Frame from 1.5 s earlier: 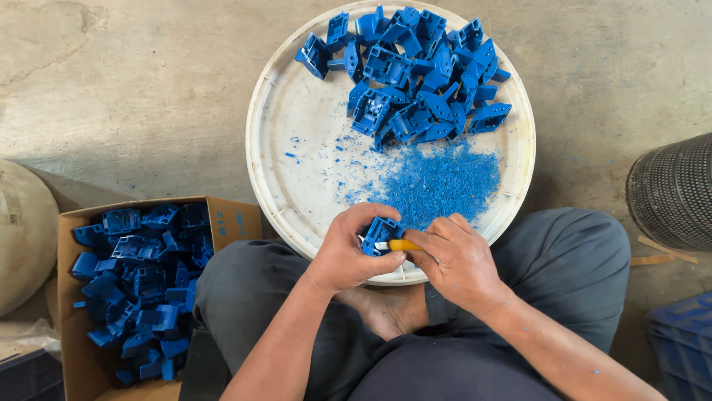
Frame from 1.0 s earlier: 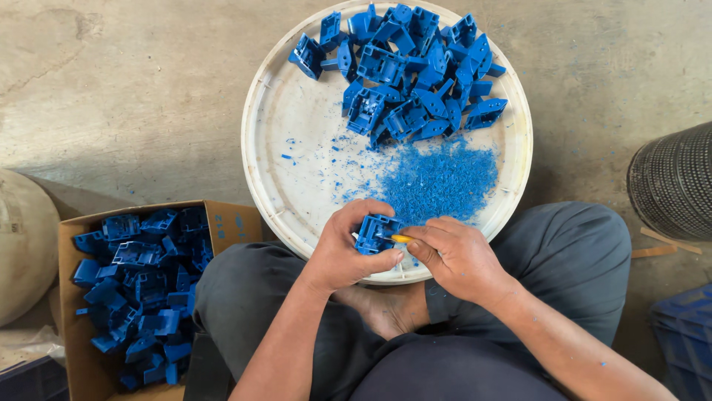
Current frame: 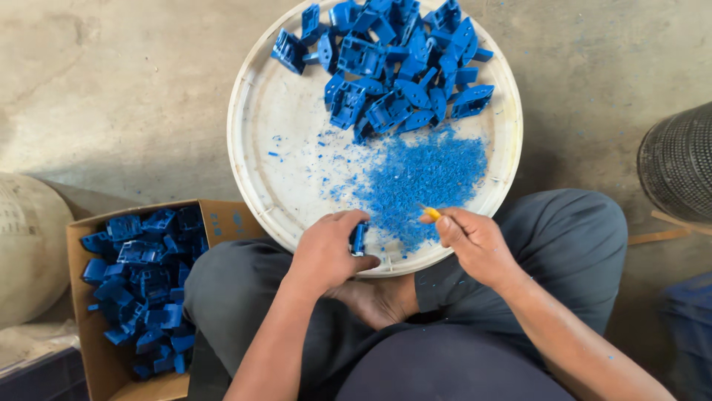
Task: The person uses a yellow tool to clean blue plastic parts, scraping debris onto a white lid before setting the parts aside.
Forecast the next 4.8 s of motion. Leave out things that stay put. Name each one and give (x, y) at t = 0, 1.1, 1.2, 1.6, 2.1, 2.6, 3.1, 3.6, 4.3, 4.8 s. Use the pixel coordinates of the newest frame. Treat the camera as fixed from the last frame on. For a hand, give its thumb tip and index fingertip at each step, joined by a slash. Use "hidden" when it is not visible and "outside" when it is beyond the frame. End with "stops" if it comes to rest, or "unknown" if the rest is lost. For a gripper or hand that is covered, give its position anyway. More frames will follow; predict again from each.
yellow utility knife: (433, 214) (448, 213) (442, 209) (444, 200) (453, 209) (413, 194) (414, 203) (396, 236) (422, 199) (420, 207)
blue plastic housing: (358, 238) (404, 237) (410, 237) (398, 234) (408, 195) (377, 197) (352, 200) (349, 199) (386, 205) (396, 214)
left hand: (375, 261)/(366, 216) (410, 254)/(411, 210) (413, 253)/(419, 211) (404, 249)/(403, 204) (368, 196)/(369, 174) (376, 176)/(379, 167) (337, 184)/(353, 173) (331, 189)/(353, 174) (361, 165)/(385, 179) (378, 170)/(399, 190)
right hand: (439, 222)/(425, 221) (427, 237)/(422, 211) (419, 238)/(417, 205) (427, 218)/(421, 196) (434, 207)/(434, 186) (415, 208)/(407, 188) (414, 201)/(420, 209) (397, 238)/(402, 242) (393, 220)/(415, 197) (389, 224)/(426, 212)

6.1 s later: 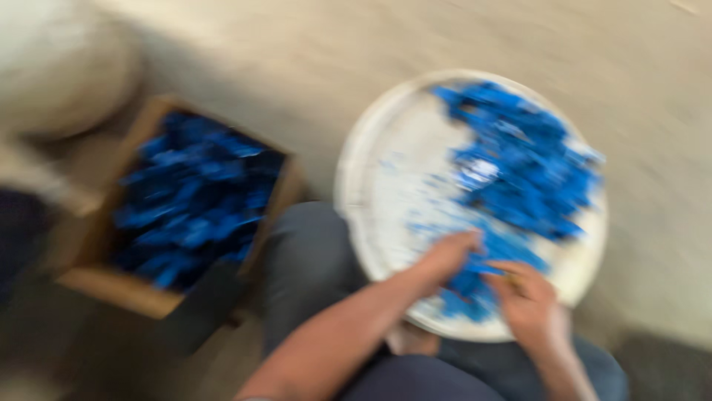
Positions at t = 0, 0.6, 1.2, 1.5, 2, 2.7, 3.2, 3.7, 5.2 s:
yellow utility knife: (513, 281) (398, 224) (490, 302) (489, 301) (467, 280) (477, 262) (481, 253) (446, 260) (436, 272)
blue plastic housing: (449, 100) (449, 100) (449, 100) (451, 57) (491, 105) (554, 302) (450, 238) (462, 258) (465, 272)
left hand: (478, 230)/(485, 247) (475, 248)/(479, 241) (447, 147)/(435, 125) (432, 113)/(418, 87) (408, 121)/(408, 109) (435, 266)/(442, 237) (392, 228)/(395, 211) (409, 217)/(411, 218) (423, 232)/(423, 230)
right hand: (496, 280)/(497, 269) (401, 239)/(395, 211) (480, 295)/(477, 274) (473, 301)/(467, 275) (471, 285)/(463, 265) (459, 265)/(461, 255) (464, 252)/(464, 248) (451, 264)/(438, 250) (403, 296)/(435, 273)

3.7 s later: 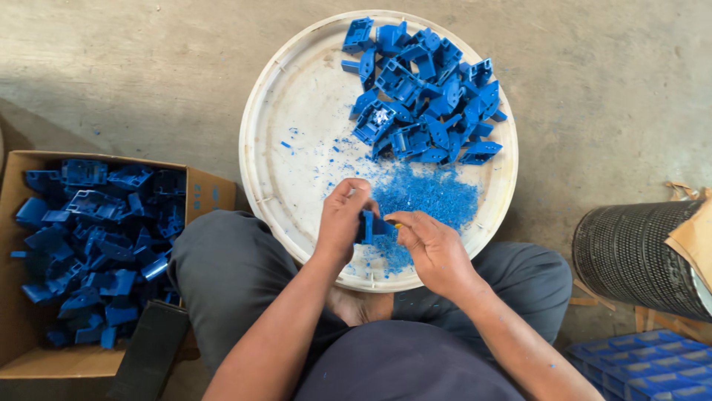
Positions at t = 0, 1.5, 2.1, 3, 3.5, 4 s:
yellow utility knife: (398, 226) (392, 239) stops
blue plastic housing: (373, 226) (379, 239) stops
left hand: (366, 188)/(369, 188) (383, 201)/(384, 199) stops
right hand: (403, 229)/(391, 217) (361, 266)/(393, 240) (361, 266)/(392, 239) (361, 262)/(395, 246) stops

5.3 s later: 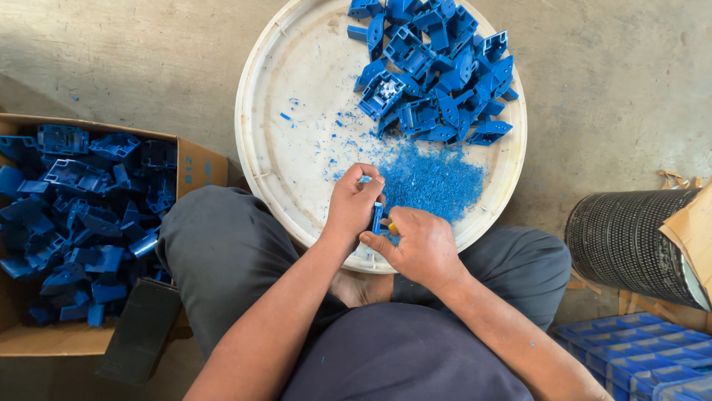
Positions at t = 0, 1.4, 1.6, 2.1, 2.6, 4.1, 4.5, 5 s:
yellow utility knife: (393, 227) (411, 207) (412, 207) (410, 212) (409, 214) (411, 212) (406, 223) (414, 223)
blue plastic housing: (377, 217) (384, 212) (384, 212) (390, 213) (390, 214) (392, 189) (390, 194) (381, 209)
left hand: (382, 181)/(381, 180) (378, 178)/(381, 198) (380, 177)/(379, 199) (386, 179)/(381, 204) (386, 180)/(381, 204) (388, 193)/(385, 196) (393, 186)/(387, 187) (381, 174)/(380, 190)
right hand: (361, 241)/(396, 235) (377, 231)/(407, 208) (377, 230)/(411, 210) (374, 237)/(408, 213) (373, 238)/(406, 216) (385, 214)/(411, 223) (386, 221)/(407, 231) (395, 221)/(393, 213)

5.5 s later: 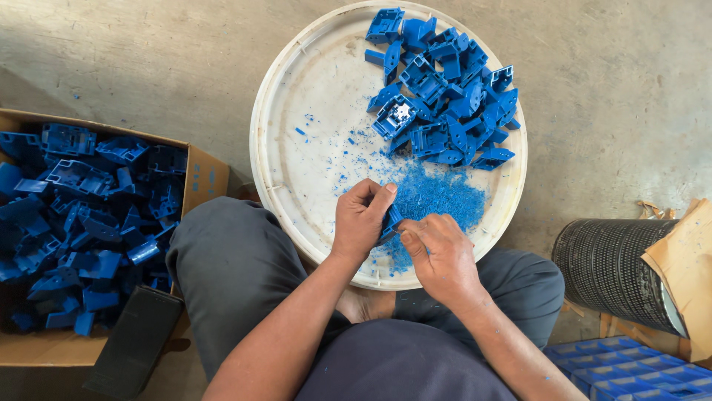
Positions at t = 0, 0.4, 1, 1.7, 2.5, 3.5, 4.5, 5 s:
yellow utility knife: (428, 236) (435, 236) (422, 211) (416, 227) (406, 238) (407, 238) (413, 229) (411, 236)
left hand: (393, 188)/(388, 205) (392, 187)/(386, 207) (404, 193)/(397, 201) (402, 191)/(395, 210) (400, 188)/(390, 210) (393, 184)/(387, 206) (370, 176)/(379, 194) (371, 177)/(380, 197)
right hand: (401, 235)/(400, 229) (398, 235)/(401, 225) (421, 222)/(418, 208) (384, 250)/(412, 229) (376, 254)/(408, 239) (376, 250)/(408, 242) (390, 230)/(413, 242) (388, 235)/(411, 247)

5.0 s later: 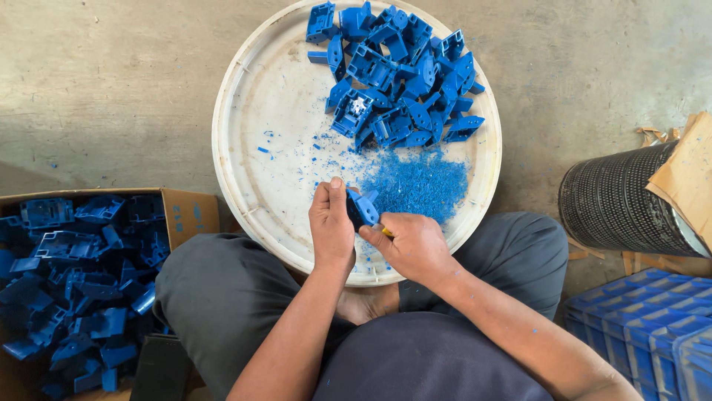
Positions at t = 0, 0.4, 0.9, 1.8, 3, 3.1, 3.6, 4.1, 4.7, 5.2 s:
yellow utility knife: (386, 232) (381, 203) (372, 215) (379, 228) (407, 239) (399, 244) (388, 229) (388, 244) (404, 213) (395, 215)
blue plastic housing: (362, 208) (356, 221) (358, 221) (364, 218) (372, 209) (364, 212) (366, 215) (364, 214) (372, 216) (379, 225)
left hand: (335, 181)/(349, 199) (345, 182)/(350, 203) (352, 183)/(352, 203) (348, 179)/(351, 203) (356, 192)/(361, 194) (348, 186)/(358, 195) (347, 184)/(353, 205) (341, 185)/(351, 203) (366, 190)/(352, 199) (368, 196)/(367, 203)
right hand: (362, 235)/(390, 242) (386, 202)/(394, 203) (374, 215)/(385, 215) (358, 248)/(377, 227) (391, 227)/(392, 228) (386, 233)/(388, 235) (363, 244)/(392, 232) (363, 252)/(395, 251) (388, 213)/(392, 226) (367, 258)/(389, 219)

